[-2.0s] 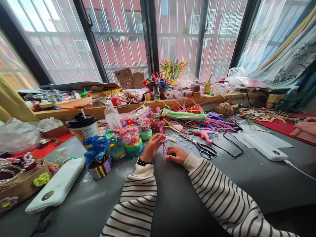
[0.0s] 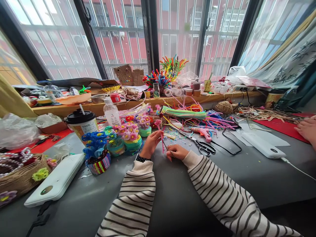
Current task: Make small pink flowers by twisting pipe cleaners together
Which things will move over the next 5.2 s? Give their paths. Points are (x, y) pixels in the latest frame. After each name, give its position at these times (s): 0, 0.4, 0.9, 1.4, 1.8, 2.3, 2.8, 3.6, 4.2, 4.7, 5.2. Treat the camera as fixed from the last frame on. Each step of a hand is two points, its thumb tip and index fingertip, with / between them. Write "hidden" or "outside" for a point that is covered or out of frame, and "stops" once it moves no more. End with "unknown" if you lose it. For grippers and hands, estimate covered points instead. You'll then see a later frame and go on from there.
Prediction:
pink pipe cleaner flower: (161, 136) (161, 134) (168, 130) (171, 128) (170, 130) (169, 130) (168, 130) (171, 131) (170, 131) (169, 130) (167, 130)
thin metal rod: (165, 145) (166, 144) (170, 140) (171, 136) (170, 138) (170, 139) stops
left hand: (160, 132)/(161, 133) (159, 131)/(160, 130) (170, 138)/(168, 140) (168, 137)/(168, 139) (168, 138)/(168, 141) (168, 139)/(167, 142) (168, 139)/(167, 141) (168, 140)/(167, 143) (169, 140)/(167, 142) (169, 139)/(167, 142) (168, 137)/(167, 139)
right hand: (166, 153)/(171, 161) (164, 150)/(172, 157) (166, 144)/(172, 152) (170, 143)/(168, 153) (169, 145)/(168, 154) (168, 145)/(171, 154) (168, 145)/(173, 154) (169, 144)/(172, 154) (169, 143)/(172, 153) (167, 145)/(175, 152) (166, 146)/(173, 154)

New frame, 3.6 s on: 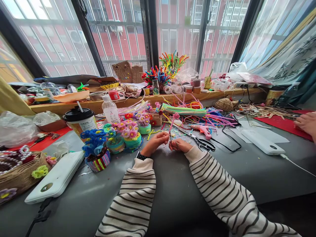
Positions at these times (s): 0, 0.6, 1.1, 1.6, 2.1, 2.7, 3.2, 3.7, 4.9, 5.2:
right hand: (169, 141)/(172, 151) (168, 141)/(172, 151) (166, 142)/(175, 149) (165, 143)/(173, 151) (167, 141)/(171, 151) (168, 142)/(173, 151) (168, 141)/(176, 150) (171, 137)/(177, 147) (168, 141)/(172, 151) (168, 141)/(173, 151)

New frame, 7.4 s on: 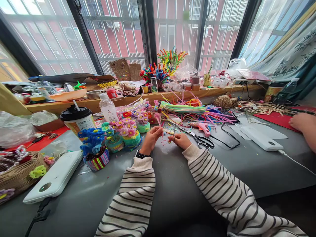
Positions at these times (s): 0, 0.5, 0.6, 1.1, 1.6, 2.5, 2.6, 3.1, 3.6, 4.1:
thin metal rod: (174, 130) (175, 131) (175, 131) (170, 133) (166, 140) (166, 140) (166, 139) (179, 130) (180, 130) (182, 129)
right hand: (168, 136)/(168, 142) (166, 140)/(165, 142) (166, 141)/(165, 142) (165, 141)/(167, 148) (163, 151)/(173, 149) (164, 147)/(173, 148) (164, 146)/(173, 148) (170, 133)/(170, 138) (171, 134)/(171, 136) (174, 130)/(173, 133)

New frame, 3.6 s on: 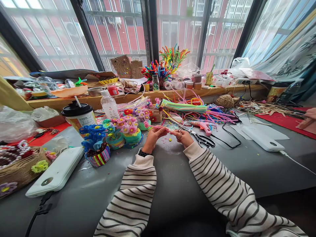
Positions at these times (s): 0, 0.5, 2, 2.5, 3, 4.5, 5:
pink pipe cleaner flower: (163, 128) (164, 128) (164, 141) (162, 136) (161, 141) stops
thin metal rod: (181, 128) (183, 128) (169, 132) (172, 128) (169, 133) stops
left hand: (166, 128)/(165, 129) (166, 129)/(166, 130) (167, 131)/(170, 134) (164, 128)/(166, 130) (167, 131)/(167, 134) stops
right hand: (172, 132)/(172, 135) (175, 128)/(174, 131) (165, 144)/(167, 148) (170, 134)/(170, 142) (168, 141)/(168, 147) (167, 139)/(171, 146) (167, 138)/(172, 146)

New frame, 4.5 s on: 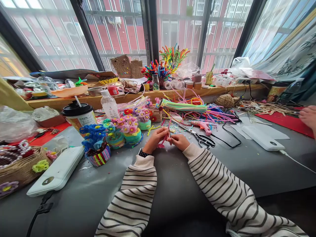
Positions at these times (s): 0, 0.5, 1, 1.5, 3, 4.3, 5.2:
thin metal rod: (169, 132) (169, 132) (173, 130) (172, 129) (174, 127) (175, 127) (172, 129)
right hand: (167, 138)/(171, 146) (167, 138)/(172, 145) (169, 135)/(174, 144) (170, 136)/(171, 143) (173, 132)/(175, 141) (172, 131)/(175, 141) (170, 135)/(171, 143)

